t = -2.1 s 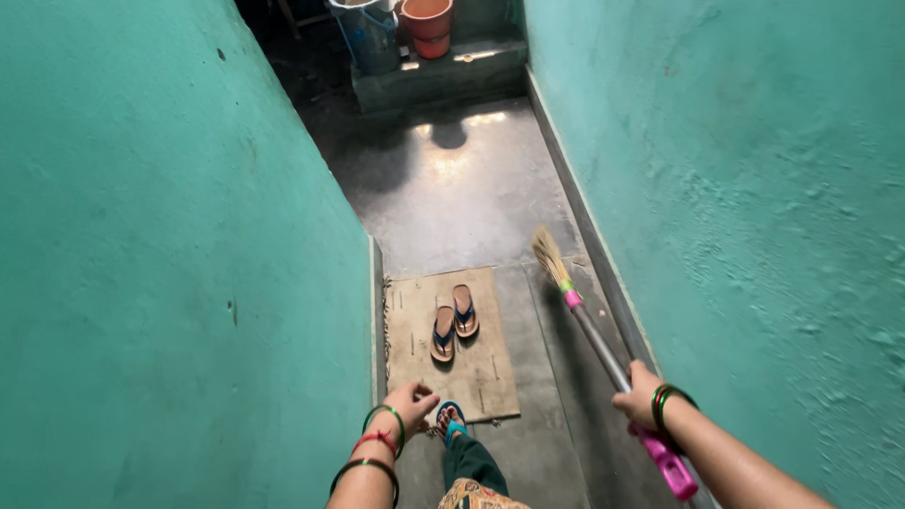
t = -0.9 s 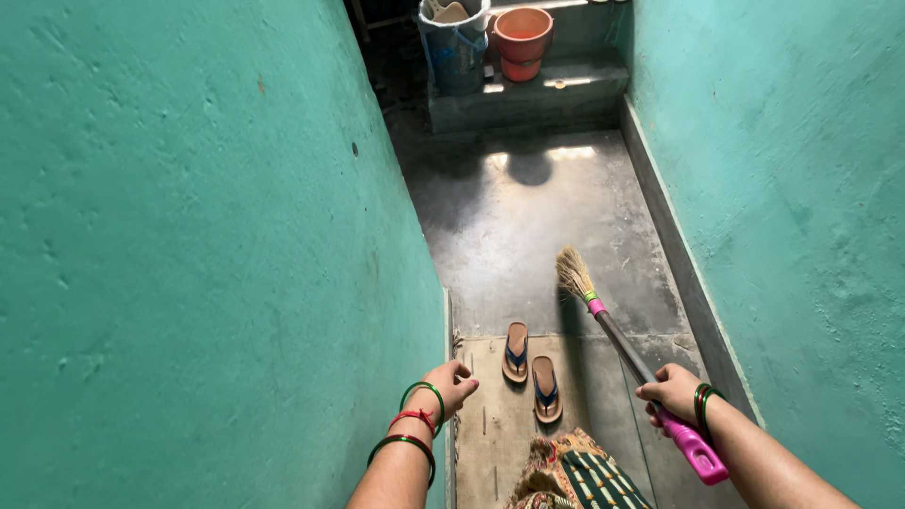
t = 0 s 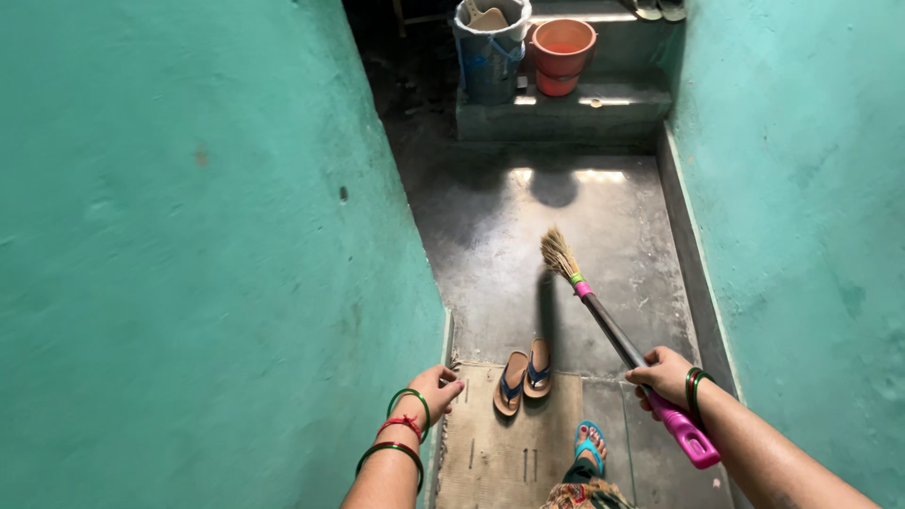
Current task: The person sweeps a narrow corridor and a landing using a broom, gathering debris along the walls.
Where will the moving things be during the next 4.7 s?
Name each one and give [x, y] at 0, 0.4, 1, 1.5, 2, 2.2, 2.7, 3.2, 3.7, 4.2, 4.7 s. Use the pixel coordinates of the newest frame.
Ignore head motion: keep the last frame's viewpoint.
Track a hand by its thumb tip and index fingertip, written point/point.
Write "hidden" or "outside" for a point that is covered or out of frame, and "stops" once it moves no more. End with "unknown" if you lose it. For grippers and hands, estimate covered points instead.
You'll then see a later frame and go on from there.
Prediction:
grass broom with pink handle: [608, 325] [569, 297] [588, 245] [612, 229] [574, 199] [554, 183] [540, 159] [523, 187] [585, 248] [610, 358] [585, 421]
left hand: [461, 384]/[452, 380] [487, 343]/[478, 343] [485, 324]/[476, 327] [492, 284]/[486, 286] [466, 227]/[459, 227] [457, 210]/[451, 211] [460, 196]/[454, 198] [473, 210]/[466, 211] [488, 265]/[480, 265] [526, 360]/[514, 355] [493, 371]/[488, 367]
right hand: [626, 376]/[642, 367] [629, 337]/[620, 317] [616, 275]/[620, 266] [635, 257]/[643, 255] [593, 225]/[601, 227] [574, 207]/[582, 206] [555, 179]/[564, 181] [548, 206]/[554, 202] [604, 280]/[612, 275] [660, 410]/[658, 397] outside

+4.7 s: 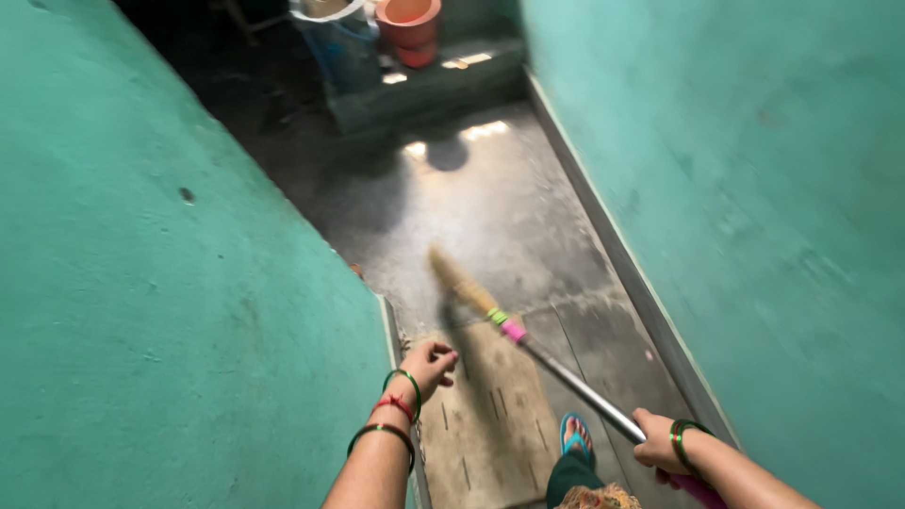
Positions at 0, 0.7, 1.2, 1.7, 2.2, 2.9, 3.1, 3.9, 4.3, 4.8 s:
grass broom with pink handle: [554, 369] [603, 496] outside outside outside outside outside [623, 496] [615, 448] [611, 423]
left hand: [457, 353]/[453, 351] [497, 414]/[490, 403] [478, 447]/[469, 437] [489, 465]/[478, 449] [522, 477]/[510, 458] [540, 497]/[528, 480] [551, 486]/[537, 467] [509, 370]/[500, 359] [487, 373]/[478, 364] [479, 366]/[470, 358]
right hand: [639, 451]/[636, 437] outside outside outside outside outside outside outside outside [649, 489]/[673, 488]

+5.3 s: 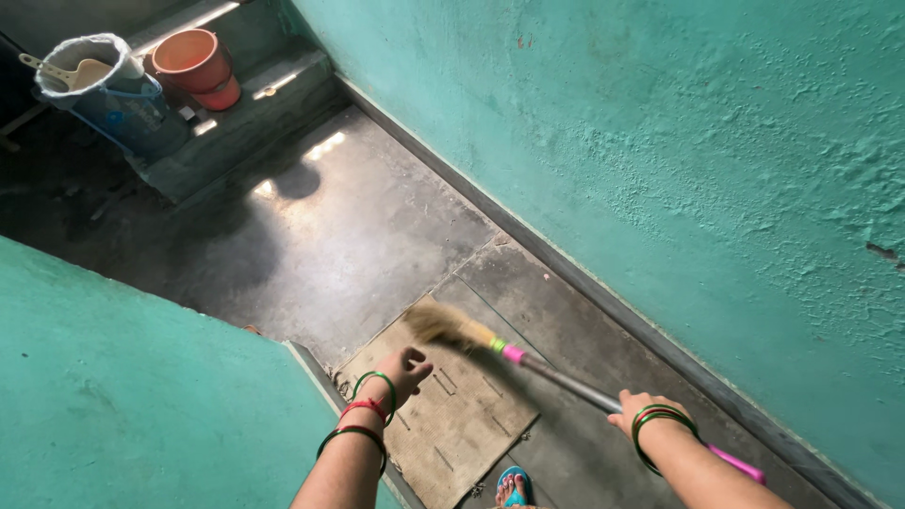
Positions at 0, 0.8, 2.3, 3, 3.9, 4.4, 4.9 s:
grass broom with pink handle: [556, 376] [515, 345] outside outside outside outside outside
left hand: [431, 366]/[420, 361] [437, 379]/[428, 375] [728, 477]/[705, 452] outside outside outside outside
right hand: [611, 416]/[629, 406] [561, 380]/[572, 363] outside outside outside outside outside

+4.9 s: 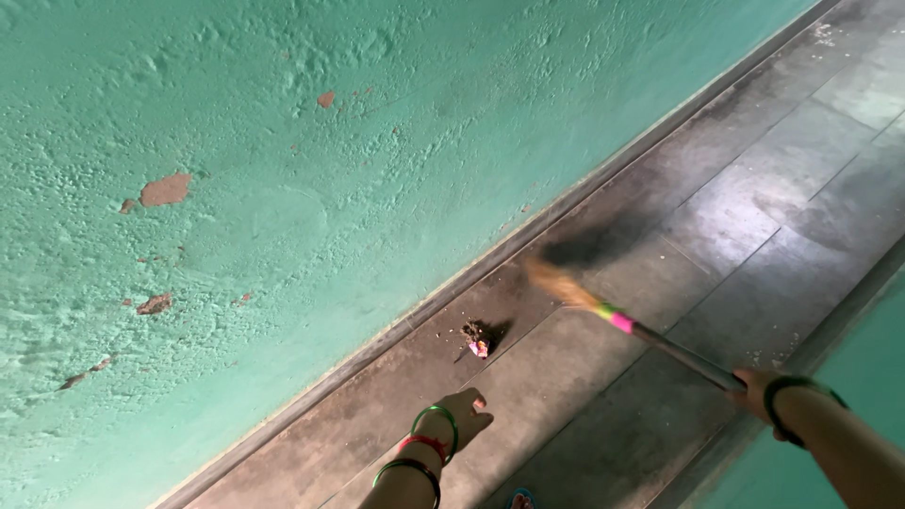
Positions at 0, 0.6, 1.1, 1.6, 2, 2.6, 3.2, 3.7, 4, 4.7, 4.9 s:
grass broom with pink handle: [667, 348] [582, 431] [472, 496] [501, 484] [611, 447] [633, 405] [596, 400] [660, 352] [580, 376] [615, 381] [550, 421]
debris clump with pink wrapper: [477, 341] [477, 340] [361, 414] [344, 421] stops
left hand: [489, 418]/[480, 404] [418, 445]/[412, 432] [317, 504]/[316, 488] outside/[305, 497] [351, 492]/[350, 473] [406, 444]/[403, 429] [463, 399]/[456, 384] [457, 405]/[448, 392] [465, 400]/[456, 385] [435, 423]/[429, 407] [383, 446]/[379, 426]
right hand: [730, 398]/[734, 381] [633, 494]/[644, 475] outside outside/[578, 508] outside/[650, 488] [701, 508]/outside [674, 492]/[666, 463] [670, 413]/[672, 418] [654, 444]/[640, 414] [646, 453]/[655, 448] [611, 500]/[608, 475]

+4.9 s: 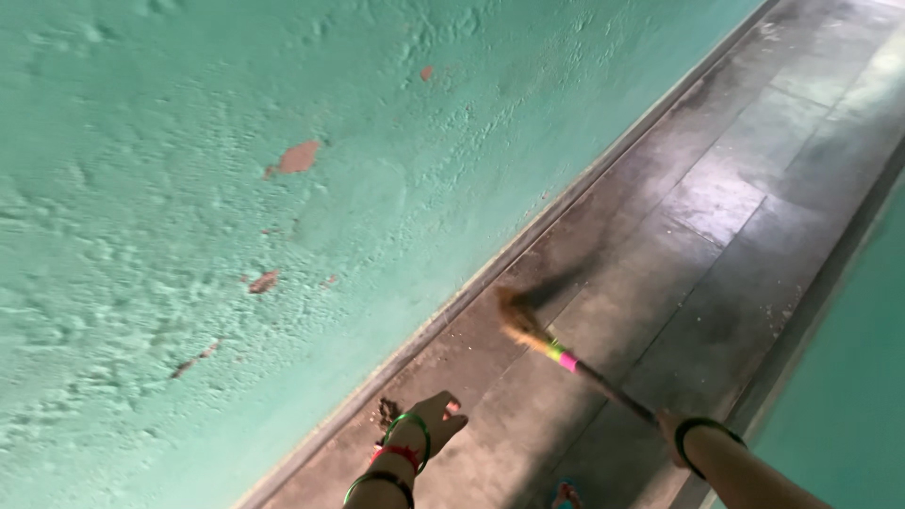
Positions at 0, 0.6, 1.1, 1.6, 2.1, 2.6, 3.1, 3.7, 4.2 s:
grass broom with pink handle: [604, 387] [597, 485] [581, 508] [611, 494] [617, 419] outside outside outside outside
debris clump with pink wrapper: [386, 417] [386, 417] [386, 417] [386, 417] [386, 417] [386, 417] [386, 417] [386, 417] outside
left hand: [466, 420]/[454, 406] [372, 495]/[368, 477] outside/[375, 500] outside/[395, 494] outside outside outside outside outside
right hand: [677, 447]/[667, 428] outside outside outside [661, 504]/[666, 478] outside outside outside outside

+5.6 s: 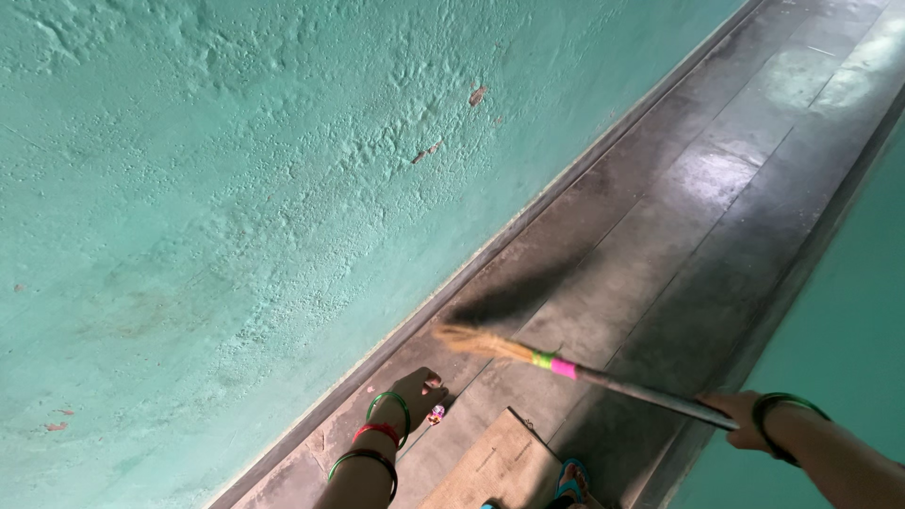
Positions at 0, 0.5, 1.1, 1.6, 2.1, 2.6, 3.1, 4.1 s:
grass broom with pink handle: [626, 389] [622, 373] [658, 276] [647, 286] [572, 284] [650, 257] [578, 370] [571, 498]
debris clump with pink wrapper: [437, 407] [437, 407] [437, 407] [437, 407] [437, 407] [437, 407] [450, 387] [405, 426]
left hand: [443, 393]/[434, 384] [453, 366]/[441, 358] [474, 337]/[459, 335] [498, 317]/[483, 314] [484, 321]/[469, 319] [477, 341]/[466, 343] [456, 380]/[447, 377] [415, 472]/[413, 456]
right hand: [735, 438]/[708, 411] [736, 406]/[702, 381] [709, 311]/[699, 292] [746, 302]/[711, 278] [643, 301]/[619, 287] [717, 277]/[701, 260] [651, 404]/[635, 377] outside

